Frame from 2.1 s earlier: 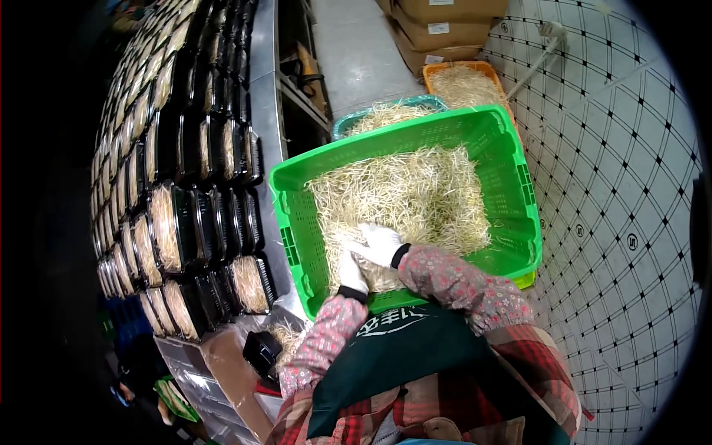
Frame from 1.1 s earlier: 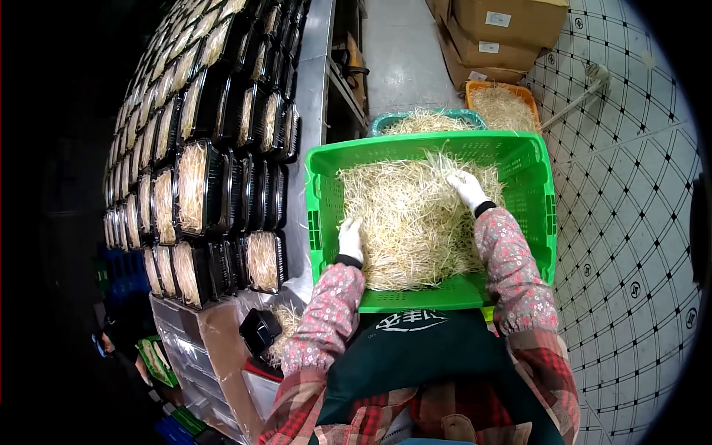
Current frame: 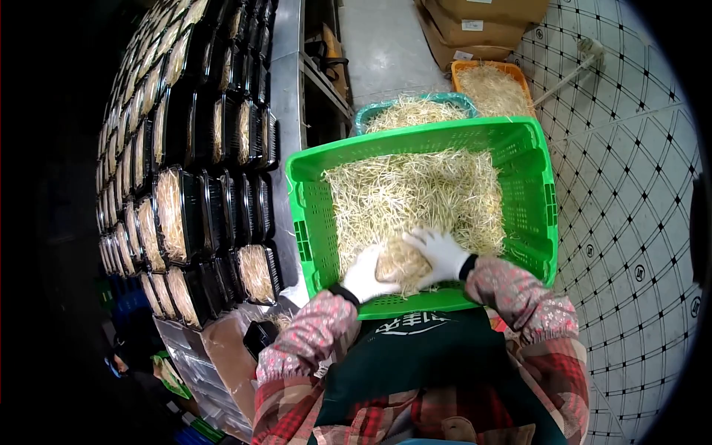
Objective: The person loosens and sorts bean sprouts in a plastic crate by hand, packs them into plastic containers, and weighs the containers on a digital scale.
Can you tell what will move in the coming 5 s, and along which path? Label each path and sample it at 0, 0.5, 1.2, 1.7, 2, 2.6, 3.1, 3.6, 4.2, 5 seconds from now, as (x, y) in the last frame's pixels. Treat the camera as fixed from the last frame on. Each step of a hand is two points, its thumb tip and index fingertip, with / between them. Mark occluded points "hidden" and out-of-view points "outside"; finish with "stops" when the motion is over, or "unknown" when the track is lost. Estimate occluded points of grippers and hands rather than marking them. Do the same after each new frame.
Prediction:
black plastic container: (260, 337) (260, 337) (260, 337) (260, 337) (260, 337) (260, 337) (260, 337) (260, 337) (260, 342) (243, 434)
handful of bean sprouts: (402, 263) (397, 235) (400, 247) (408, 212) (403, 215) (397, 245) (383, 216) (391, 256) (388, 230) (255, 407)
left hand: (398, 279)/(386, 238) (390, 259)/(373, 205) (383, 261)/(382, 229) (403, 224)/(390, 181) (388, 223)/(380, 198) (354, 233)/(360, 227) (304, 289)/(306, 272) (250, 372)/(246, 379) (262, 358)/(268, 355) (256, 418)/(234, 429)
right hand: (415, 280)/(406, 228) (425, 256)/(402, 198) (429, 186)/(424, 169) (429, 226)/(422, 182) (456, 176)/(453, 172) (384, 223)/(385, 181) (396, 231)/(389, 176) (402, 269)/(385, 218) (403, 239)/(385, 197) (260, 397)/(248, 392)

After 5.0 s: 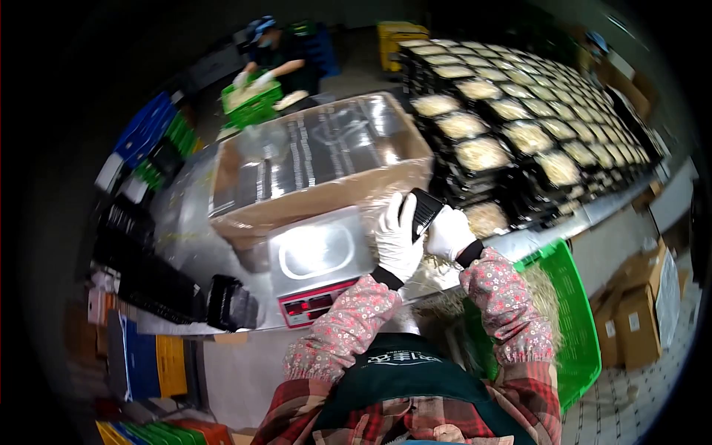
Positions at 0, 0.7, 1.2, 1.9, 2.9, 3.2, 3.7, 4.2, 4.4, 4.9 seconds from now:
black plastic container: (423, 212) (325, 236) (321, 234) (331, 234) (331, 234) (330, 230) (333, 236) stops
handful of bean sprouts: (432, 228) (324, 239) (322, 233) (344, 232) (337, 230) (339, 230) (335, 236) stops
left hand: (412, 227)/(403, 196) (326, 244)/(315, 222) (264, 232)/(250, 215) (344, 242)/(333, 217) (338, 250)/(324, 216) (335, 227)/(326, 212) (343, 228)/(335, 212) (305, 250)/(297, 237) (302, 262)/(295, 250) (306, 260)/(303, 248)
right hand: (432, 234)/(437, 219) (325, 255)/(318, 230) (391, 209)/(382, 171) (367, 237)/(366, 232) (341, 246)/(344, 247) (343, 211)/(339, 204) (368, 155)/(368, 142) (393, 150)/(390, 122) (401, 159)/(395, 139) (399, 157)/(392, 136)

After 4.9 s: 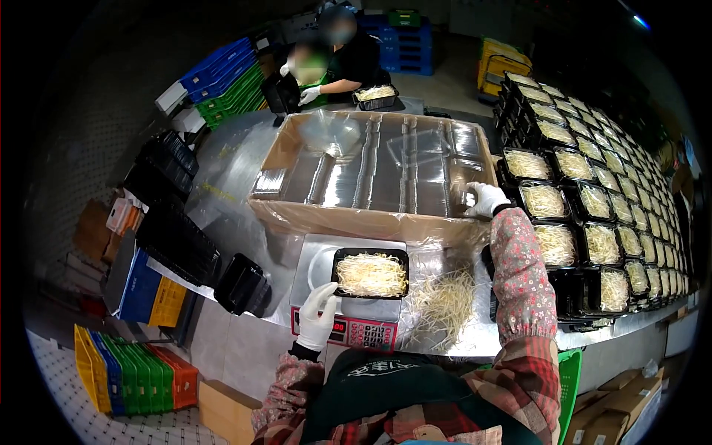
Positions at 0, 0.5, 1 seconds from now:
left hand: (333, 299)/(334, 286) (313, 307)/(315, 296) (309, 303)/(314, 293)
right hand: (470, 213)/(472, 184) (474, 200)/(477, 170) (479, 178)/(482, 178)

